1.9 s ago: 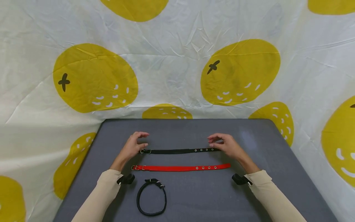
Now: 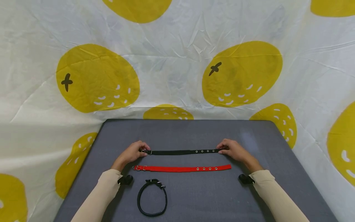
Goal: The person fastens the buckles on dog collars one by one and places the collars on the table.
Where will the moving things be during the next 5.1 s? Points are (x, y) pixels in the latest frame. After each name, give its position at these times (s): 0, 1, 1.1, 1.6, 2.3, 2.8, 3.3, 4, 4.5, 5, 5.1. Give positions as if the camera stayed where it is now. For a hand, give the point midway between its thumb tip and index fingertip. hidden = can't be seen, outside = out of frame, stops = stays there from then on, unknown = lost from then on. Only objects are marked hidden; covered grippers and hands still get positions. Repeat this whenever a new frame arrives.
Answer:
left hand: (151, 154) (150, 154) (151, 155) (153, 156) (151, 152) (151, 149) (150, 144) (151, 140) (149, 136) (154, 132) (154, 132)
right hand: (222, 151) (223, 151) (223, 151) (223, 151) (223, 150) (224, 146) (224, 144) (222, 143) (221, 140) (217, 135) (215, 137)

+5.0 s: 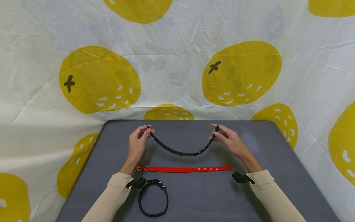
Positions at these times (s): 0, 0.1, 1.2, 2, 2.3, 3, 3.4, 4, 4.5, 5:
black dog collar: (183, 154) (183, 155) (188, 153) (187, 155) (186, 156) (186, 161) (187, 163) (187, 165) (185, 160) (184, 159)
left hand: (154, 129) (155, 129) (176, 130) (188, 139) (189, 139) (191, 139) (189, 136) (186, 133) (188, 137) (191, 141)
right hand: (217, 132) (215, 134) (204, 133) (194, 137) (193, 138) (193, 142) (195, 144) (197, 145) (195, 140) (196, 136)

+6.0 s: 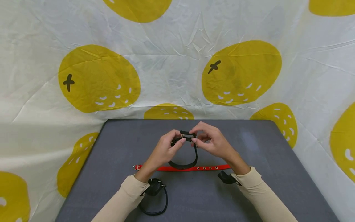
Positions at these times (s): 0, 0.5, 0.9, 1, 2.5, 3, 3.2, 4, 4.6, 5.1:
black dog collar: (183, 167) (184, 167) (183, 165) (183, 164) (184, 157) (184, 160) (185, 159) (184, 160) (185, 163) (186, 158)
right hand: (195, 138) (196, 139) (195, 139) (195, 138) (190, 141) (191, 141) (191, 141) (190, 143) (188, 144) (191, 142)

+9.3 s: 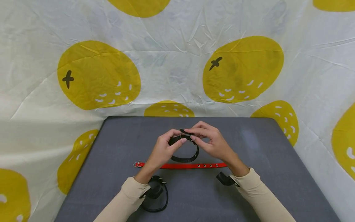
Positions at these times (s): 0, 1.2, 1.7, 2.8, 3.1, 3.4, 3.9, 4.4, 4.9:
black dog collar: (184, 160) (183, 159) (183, 157) (182, 159) (184, 164) (184, 169) (185, 182) (186, 194) (186, 207)
left hand: (189, 139) (189, 140) (184, 133) (182, 136) (183, 139) (182, 143) (180, 155) (181, 167) (179, 171)
right hand: (193, 137) (192, 138) (191, 140) (194, 140) (196, 141) (195, 145) (196, 156) (197, 168) (202, 173)

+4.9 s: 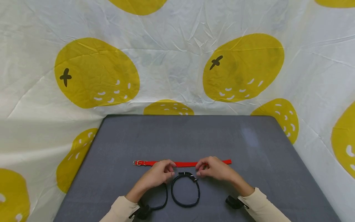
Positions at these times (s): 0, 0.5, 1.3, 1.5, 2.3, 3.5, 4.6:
red dog collar: (182, 164) (182, 164) (182, 166) (181, 164) (181, 155) (180, 157) (179, 152)
left hand: (178, 171) (160, 159) (148, 166) (148, 164) (147, 157) (146, 145) (146, 133)
right hand: (200, 173) (213, 163) (224, 167) (224, 166) (225, 157) (222, 148) (218, 135)

